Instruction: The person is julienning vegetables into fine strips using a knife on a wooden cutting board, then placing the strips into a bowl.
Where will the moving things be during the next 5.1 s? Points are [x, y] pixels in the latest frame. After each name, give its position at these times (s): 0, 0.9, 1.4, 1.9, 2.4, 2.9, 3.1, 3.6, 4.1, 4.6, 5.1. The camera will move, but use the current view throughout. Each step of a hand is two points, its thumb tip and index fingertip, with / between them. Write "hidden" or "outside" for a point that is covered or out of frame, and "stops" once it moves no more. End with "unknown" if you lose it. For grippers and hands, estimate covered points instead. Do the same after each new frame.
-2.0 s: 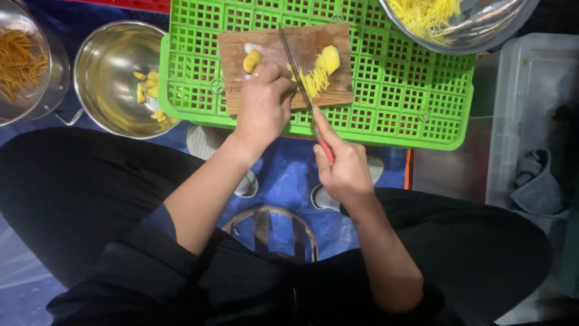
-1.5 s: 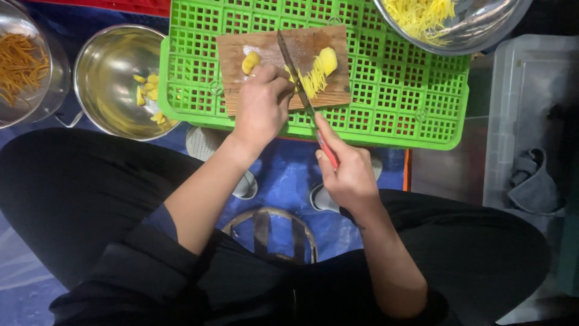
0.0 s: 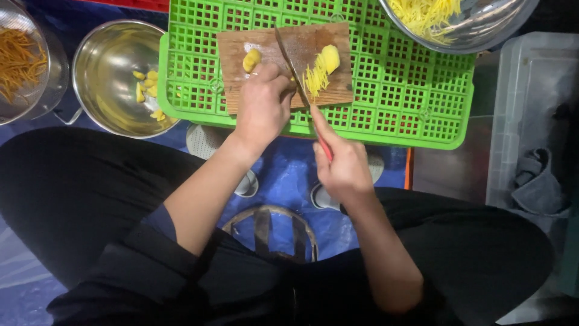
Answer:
knife with red handle: [302, 95] [304, 99] [314, 99] [306, 101] [305, 102] [305, 102] [302, 95] [319, 95] [313, 95] [302, 95] [297, 88]
right hand: [322, 151]/[314, 110] [325, 151]/[315, 114] [331, 153]/[324, 112] [330, 156]/[321, 117] [326, 159]/[317, 118] [327, 157]/[318, 116] [321, 148]/[315, 108] [332, 149]/[330, 107] [324, 138]/[330, 145] [319, 141]/[328, 145] [313, 131]/[322, 131]

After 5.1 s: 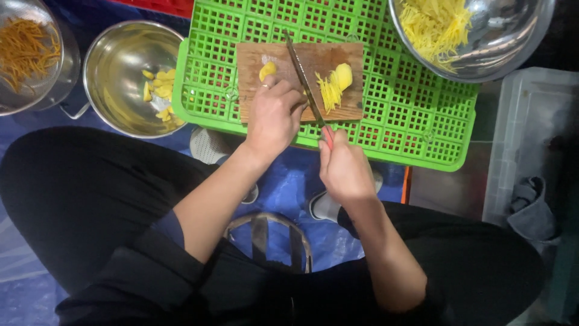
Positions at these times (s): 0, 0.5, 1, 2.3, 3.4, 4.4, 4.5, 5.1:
knife with red handle: [310, 100] [316, 105] [315, 106] [316, 107] [314, 106] [312, 104] [310, 98] [319, 108]
right hand: [323, 142]/[330, 143] [330, 151]/[339, 155] [331, 153]/[339, 156] [332, 155]/[341, 157] [332, 155]/[341, 157] [327, 152]/[335, 152] [325, 147]/[331, 148] [334, 157]/[343, 160]

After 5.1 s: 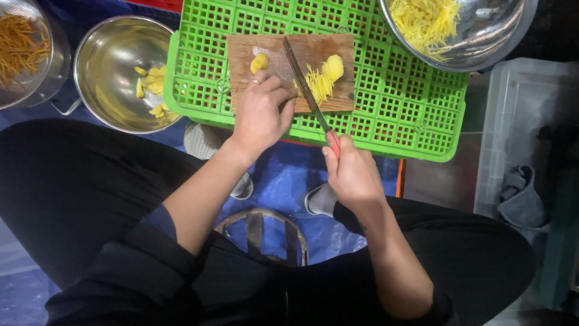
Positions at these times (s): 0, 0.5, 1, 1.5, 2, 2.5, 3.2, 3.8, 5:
knife with red handle: [310, 100] [308, 102] [306, 102] [302, 90] [307, 100] stops
right hand: [326, 148]/[335, 152] [323, 150]/[332, 154] [322, 151]/[332, 154] [318, 139]/[326, 140] [324, 148]/[335, 151] stops

